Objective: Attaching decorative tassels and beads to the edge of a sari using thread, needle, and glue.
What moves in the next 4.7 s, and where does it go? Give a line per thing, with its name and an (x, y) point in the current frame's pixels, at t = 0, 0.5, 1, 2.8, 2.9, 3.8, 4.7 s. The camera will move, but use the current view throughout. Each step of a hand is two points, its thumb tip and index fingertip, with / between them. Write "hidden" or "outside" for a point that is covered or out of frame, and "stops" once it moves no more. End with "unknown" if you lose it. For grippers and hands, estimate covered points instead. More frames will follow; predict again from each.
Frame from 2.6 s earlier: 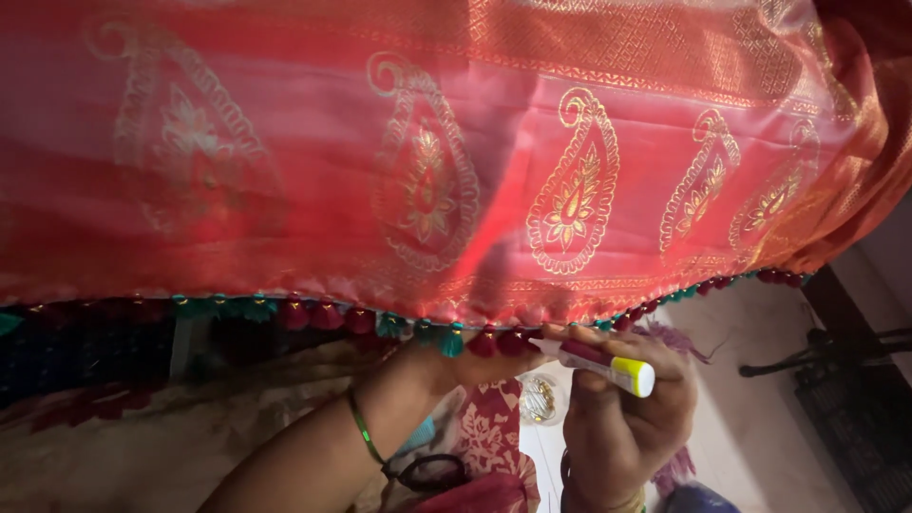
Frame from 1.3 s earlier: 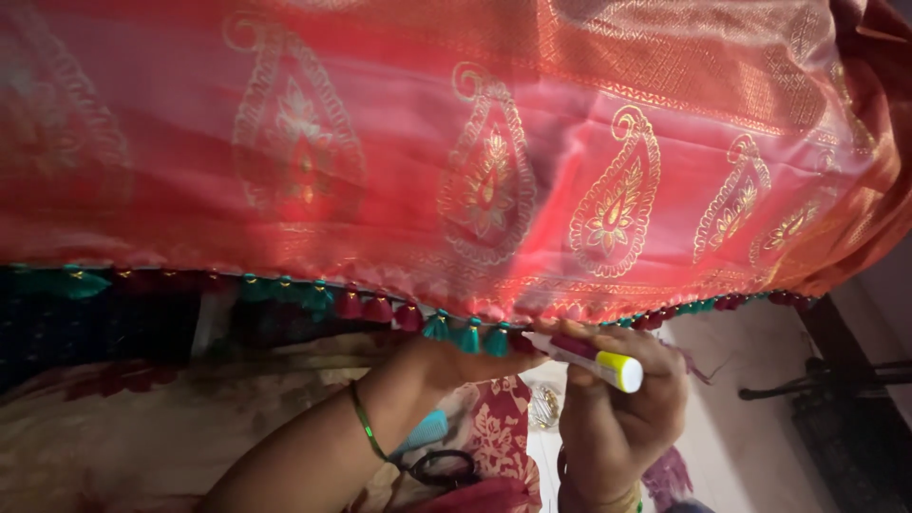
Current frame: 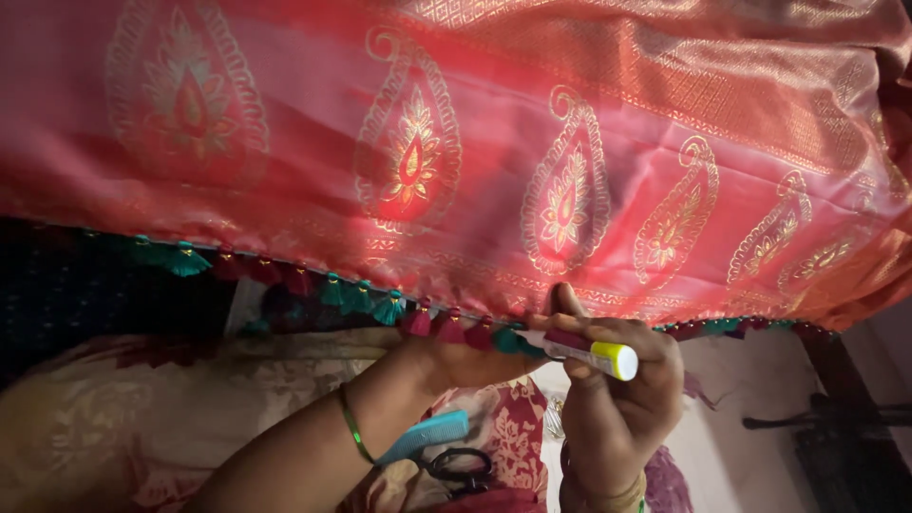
small glue bottle with yellow and white end: (584, 352) (576, 356) (585, 347) (506, 323) (521, 322) (491, 317) (489, 313)
left hand: (529, 310)/(548, 323) (533, 363)/(556, 339) (516, 304)/(539, 315) (415, 271)/(467, 292) (406, 271)/(468, 286) (433, 273)/(482, 282) (372, 245)/(434, 270)
right hand: (578, 355)/(596, 343) (575, 364)/(594, 345) (573, 354)/(596, 336) (497, 327)/(518, 305) (508, 325)/(530, 302) (485, 326)/(505, 295) (480, 317)/(498, 292)

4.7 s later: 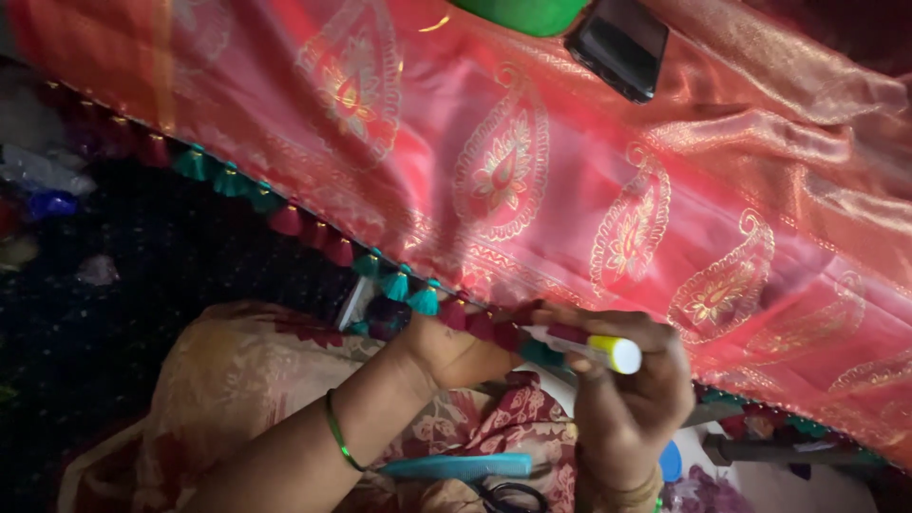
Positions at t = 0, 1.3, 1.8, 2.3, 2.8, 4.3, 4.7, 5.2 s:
small glue bottle with yellow and white end: (586, 346) (582, 327) (556, 322) (517, 304) (528, 286) (473, 278) (490, 267) (449, 272)
left hand: (478, 265)/(531, 298) (437, 240)/(523, 268) (451, 253)/(507, 275) (460, 252)/(503, 274) (360, 206)/(445, 224) (321, 205)/(434, 219) (301, 194)/(412, 197) (287, 196)/(399, 205)
right hand: (577, 348)/(597, 330) (573, 333)/(592, 311) (540, 327)/(560, 309) (509, 311)/(530, 289) (530, 298)/(550, 274) (465, 285)/(488, 250) (476, 277)/(498, 242) (443, 277)/(462, 246)

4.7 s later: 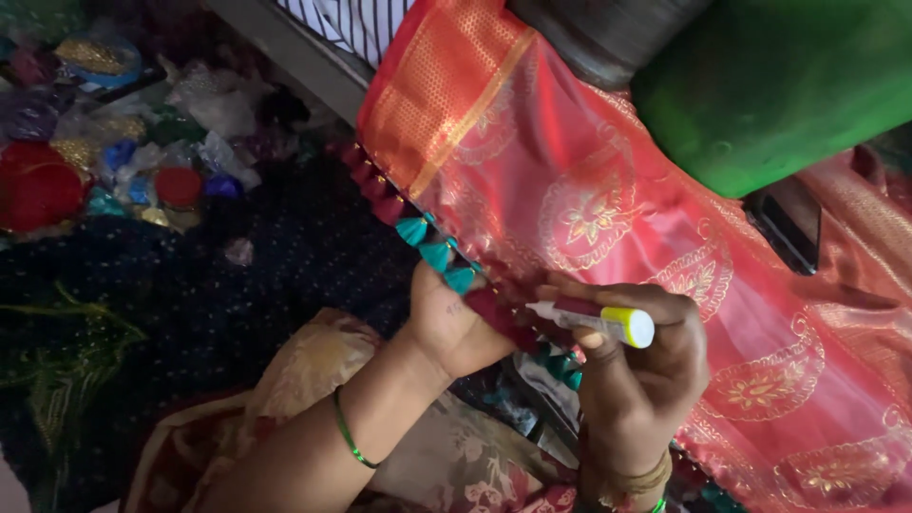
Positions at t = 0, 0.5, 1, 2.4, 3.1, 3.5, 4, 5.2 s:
small glue bottle with yellow and white end: (594, 319) (558, 314) (564, 299) (521, 247) (493, 225) (504, 208) (463, 202) (413, 130)
left hand: (447, 228)/(534, 251) (435, 228)/(520, 256) (438, 210)/(520, 215) (389, 153)/(456, 124) (365, 141)/(452, 121) (351, 130)/(452, 123) (346, 121)/(450, 115) (336, 103)/(404, 123)
right hand: (580, 324)/(606, 301) (552, 316)/(574, 295) (552, 306)/(576, 277) (511, 249)/(532, 230) (485, 227)/(505, 208) (490, 214)/(515, 188) (453, 207)/(474, 182) (401, 143)/(425, 110)

